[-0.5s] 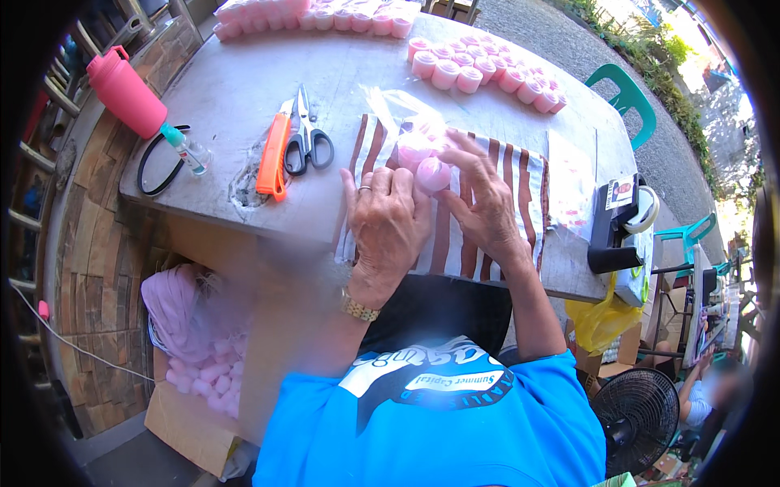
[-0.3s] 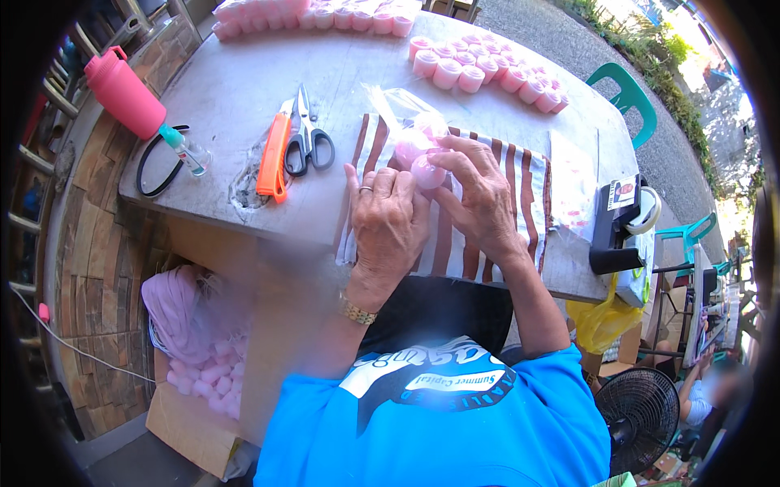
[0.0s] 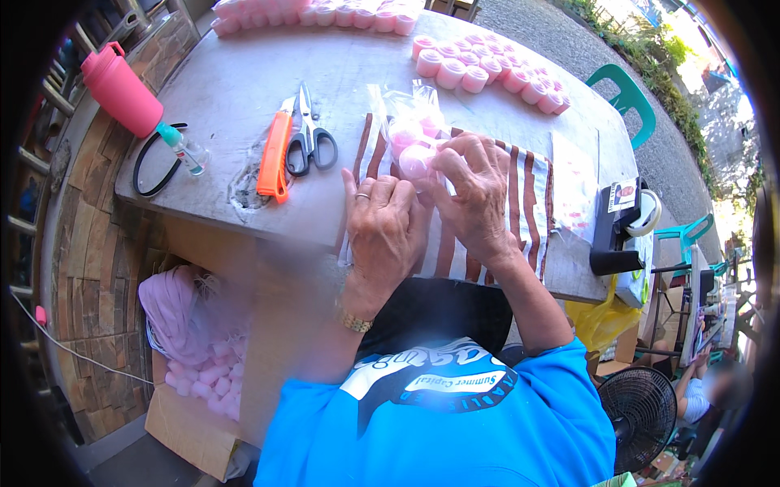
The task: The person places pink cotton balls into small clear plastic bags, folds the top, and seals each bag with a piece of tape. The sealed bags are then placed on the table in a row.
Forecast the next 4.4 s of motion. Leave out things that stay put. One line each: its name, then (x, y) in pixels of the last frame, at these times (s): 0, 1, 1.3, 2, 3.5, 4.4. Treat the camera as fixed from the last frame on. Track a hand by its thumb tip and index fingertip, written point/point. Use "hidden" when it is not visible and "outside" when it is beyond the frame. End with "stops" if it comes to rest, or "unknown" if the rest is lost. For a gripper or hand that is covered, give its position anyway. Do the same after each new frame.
clear plastic bag of pink cups: (411, 134) (408, 138) (410, 139) (403, 133) (398, 163) (392, 169)
small pink lidded cup: (417, 162) (408, 151) (410, 150) (402, 149) (388, 181) (377, 177)
small pink lidded cup: (474, 78) (487, 159) (439, 186) hidden (436, 178) (427, 180)
small pink lidded cup: (450, 73) (450, 73) (450, 73) (450, 73) (423, 208) (401, 203)
left hand: (415, 195)/(410, 195) (415, 193)/(421, 157) (420, 187)/(428, 157) (417, 195)/(430, 163) (393, 231)/(405, 216) (403, 230)/(367, 211)
right hand: (424, 178)/(432, 164) (484, 162)/(497, 144) (433, 212)/(438, 192) (432, 170)/(448, 160) (412, 236)/(425, 212) (421, 231)/(437, 200)

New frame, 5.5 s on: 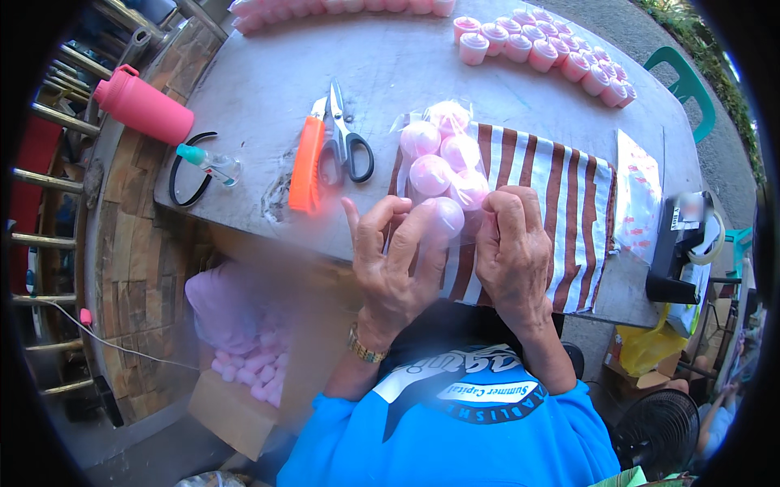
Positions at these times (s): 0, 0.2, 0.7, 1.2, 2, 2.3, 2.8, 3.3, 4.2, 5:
clear plastic bag of pink cups: (441, 164) (448, 171) (444, 166) (448, 171) (450, 166) (449, 162) (458, 165) (455, 174) (457, 167) (458, 162)
small pink lidded cup: (430, 174) (435, 180) (434, 179) (435, 180) (441, 179) (439, 170) (448, 172) stops
small pink lidded cup: (468, 189) (474, 195) (472, 193) (478, 214) (477, 201) (478, 202) (480, 202) (573, 218) stops
small pink lidded cup: (444, 218) (450, 230) (460, 230) (447, 236) (454, 231) (458, 226) (457, 229) (456, 244) (467, 220) (485, 192)
left hand: (444, 236)/(426, 201) (458, 247)/(427, 197) (459, 249)/(446, 205) (461, 246)/(439, 205) (461, 243)/(448, 204) (462, 239)/(450, 195) (468, 242)/(453, 198) (490, 256)/(450, 196) (459, 230)/(452, 197) (445, 232)/(445, 194)
right hand: (484, 217)/(483, 208) (495, 222)/(498, 218) (480, 235)/(478, 191) (489, 252)/(485, 221) (482, 232)/(484, 196) (483, 217)/(483, 183) (475, 223)/(490, 185) (573, 228)/(585, 195) (470, 233)/(480, 197) (491, 206)/(498, 183)

